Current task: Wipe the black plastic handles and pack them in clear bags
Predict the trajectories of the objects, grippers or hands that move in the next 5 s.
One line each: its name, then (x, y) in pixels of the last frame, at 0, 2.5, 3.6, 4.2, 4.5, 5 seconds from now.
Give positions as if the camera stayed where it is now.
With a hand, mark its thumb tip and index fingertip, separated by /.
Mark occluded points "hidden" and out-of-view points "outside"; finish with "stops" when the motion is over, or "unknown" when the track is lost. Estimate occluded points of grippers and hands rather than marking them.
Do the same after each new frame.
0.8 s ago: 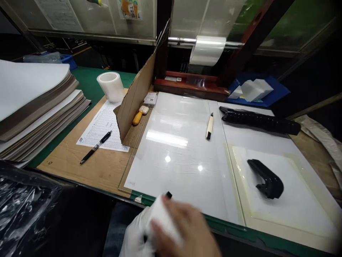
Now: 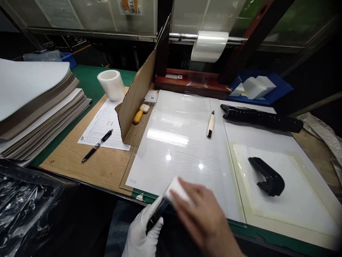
black plastic handle: (157, 213) (169, 210) (163, 214) (160, 214) (175, 215) (159, 205)
white sponge pad: (178, 191) (197, 220) (180, 195) (182, 197) (196, 201) (180, 190)
left hand: (160, 217)/(162, 198) (163, 193)/(170, 188) (171, 214)/(168, 199) (169, 216)/(165, 201) (190, 228)/(189, 216) (178, 206)/(180, 198)
right hand: (179, 209)/(168, 198) (201, 221)/(182, 200) (190, 206)/(176, 188) (190, 212)/(179, 191) (205, 221)/(191, 188) (175, 213)/(161, 200)

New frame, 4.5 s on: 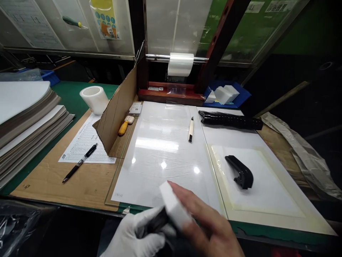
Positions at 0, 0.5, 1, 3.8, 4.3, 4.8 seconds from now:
black plastic handle: (155, 223) (142, 216) (138, 214) (139, 180) (141, 173) (169, 165)
white sponge pad: (174, 205) (163, 197) (158, 189) (136, 137) stops
clear plastic film: (177, 91) (177, 91) (177, 91) (177, 91) (173, 112) (173, 124)
left hand: (165, 231)/(170, 222) (159, 213)/(162, 206) (146, 209)/(150, 199) (150, 171)/(146, 161) (146, 157)/(144, 170) (167, 161)/(168, 154)
right hand: (178, 222)/(168, 193) (157, 222)/(141, 210) (152, 211)/(140, 195) (181, 138)/(178, 135) (168, 135)/(169, 138) unknown

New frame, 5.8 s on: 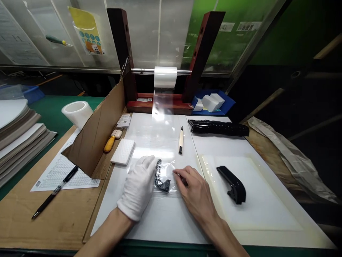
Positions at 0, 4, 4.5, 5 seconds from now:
black plastic handle: (235, 183) (145, 256) (139, 245) (144, 241)
white sponge pad: (123, 152) (162, 223) (157, 216) (166, 217)
left hand: (156, 165)/(160, 157) outside/(144, 244) (124, 236)/(146, 224) (126, 234)/(145, 217)
right hand: (178, 175)/(173, 174) (161, 249)/(149, 234) (153, 251)/(137, 237) (161, 248)/(146, 234)

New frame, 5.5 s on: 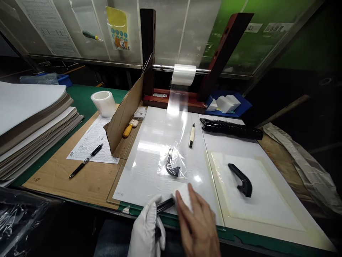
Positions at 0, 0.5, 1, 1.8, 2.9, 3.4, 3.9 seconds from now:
black plastic handle: (163, 207) (161, 206) (159, 206) (153, 228) (148, 223) (136, 224) (132, 229)
white sponge pad: (183, 198) (180, 199) (176, 201) (167, 208) (164, 207) (151, 206) (140, 200)

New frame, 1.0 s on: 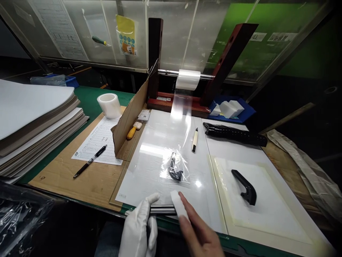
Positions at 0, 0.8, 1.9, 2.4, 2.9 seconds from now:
black plastic handle: (161, 210) (154, 233) (151, 227) (138, 228) (134, 232)
white sponge pad: (179, 206) (170, 213) (168, 211) (154, 210) (143, 204)
left hand: (154, 199)/(158, 197) (154, 220)/(154, 215) (170, 232)/(168, 222) (158, 217)/(164, 210) (149, 215)/(152, 202)
right hand: (179, 217)/(177, 196) (182, 220)/(167, 204) (162, 241)/(155, 217) (155, 232)/(145, 216) (152, 221)/(140, 205)

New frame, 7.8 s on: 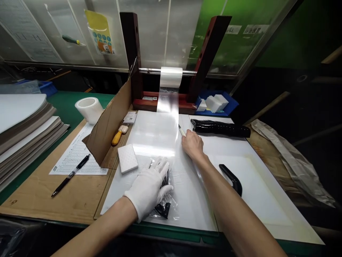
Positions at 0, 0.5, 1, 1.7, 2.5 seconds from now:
cream utility knife: (182, 133) (172, 132) (193, 135) (178, 141) (180, 144)
clear plastic film: (165, 175) (165, 175) (163, 173) (161, 176) (164, 190)
left hand: (171, 186)/(170, 163) (156, 139)/(157, 117) (159, 138)/(160, 132) (163, 142)/(164, 136) (164, 185)/(167, 176)
right hand: (180, 135)/(183, 133) (172, 132)/(168, 131) (196, 135)/(189, 136) (172, 145)/(172, 148) (176, 177)/(168, 166)

